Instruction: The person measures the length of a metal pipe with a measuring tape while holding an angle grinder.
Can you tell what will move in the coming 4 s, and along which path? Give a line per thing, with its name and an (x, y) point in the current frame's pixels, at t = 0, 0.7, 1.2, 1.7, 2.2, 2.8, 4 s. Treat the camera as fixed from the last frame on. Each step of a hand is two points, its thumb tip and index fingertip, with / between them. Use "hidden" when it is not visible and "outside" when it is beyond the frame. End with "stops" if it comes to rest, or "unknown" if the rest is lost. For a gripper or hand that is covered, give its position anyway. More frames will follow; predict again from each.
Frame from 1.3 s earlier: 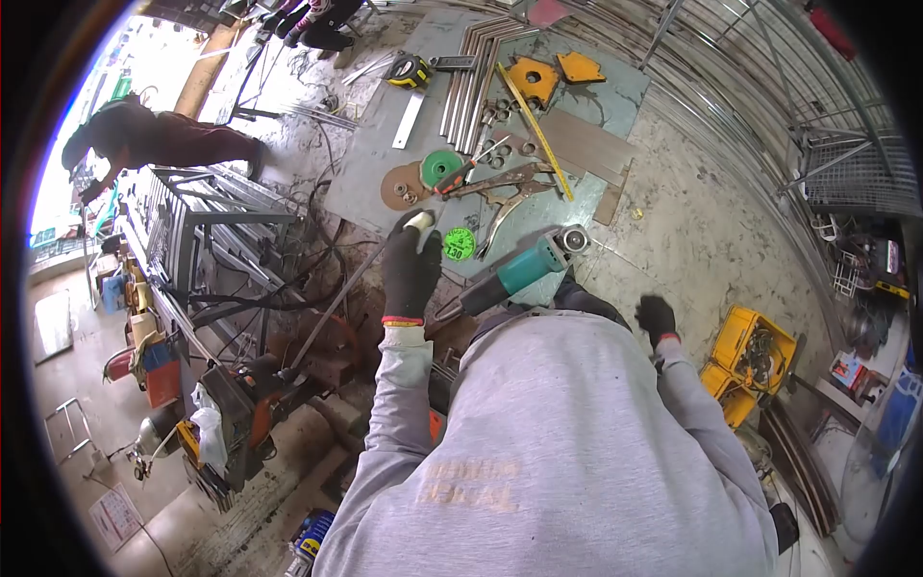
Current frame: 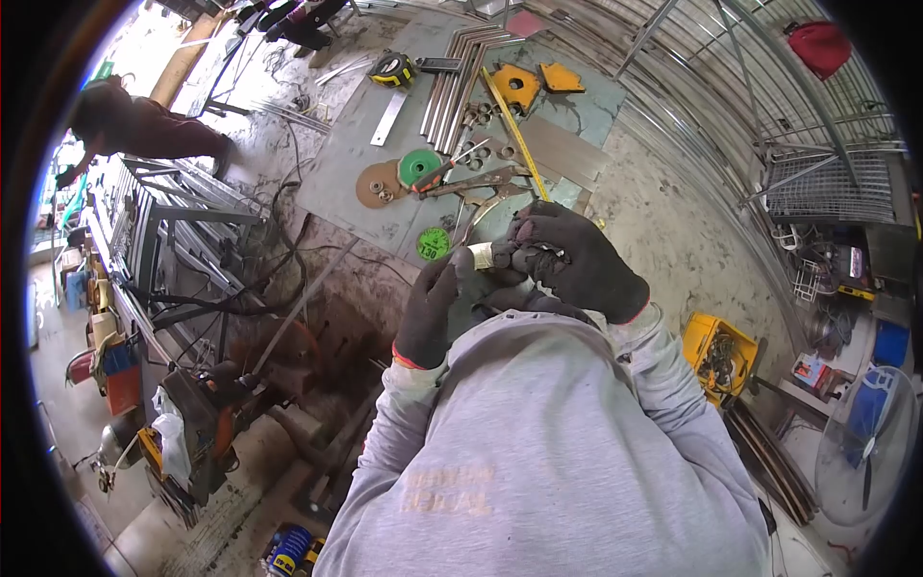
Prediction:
teal angle grinder: (513, 273) (513, 273) (505, 267) (501, 267) (496, 266) (521, 251) (505, 252)
left hand: (454, 255)/(492, 258) (488, 260)/(503, 241) (472, 308)/(459, 272) (463, 310)/(439, 282) (463, 323)/(452, 317) (441, 295)/(424, 259) (462, 307)/(433, 270)
right hand: (516, 263)/(514, 245) (547, 245)/(546, 221) (575, 252)/(572, 222) (568, 223)/(554, 232) (548, 224)/(537, 230) (613, 196)/(561, 196) (594, 179)/(534, 176)

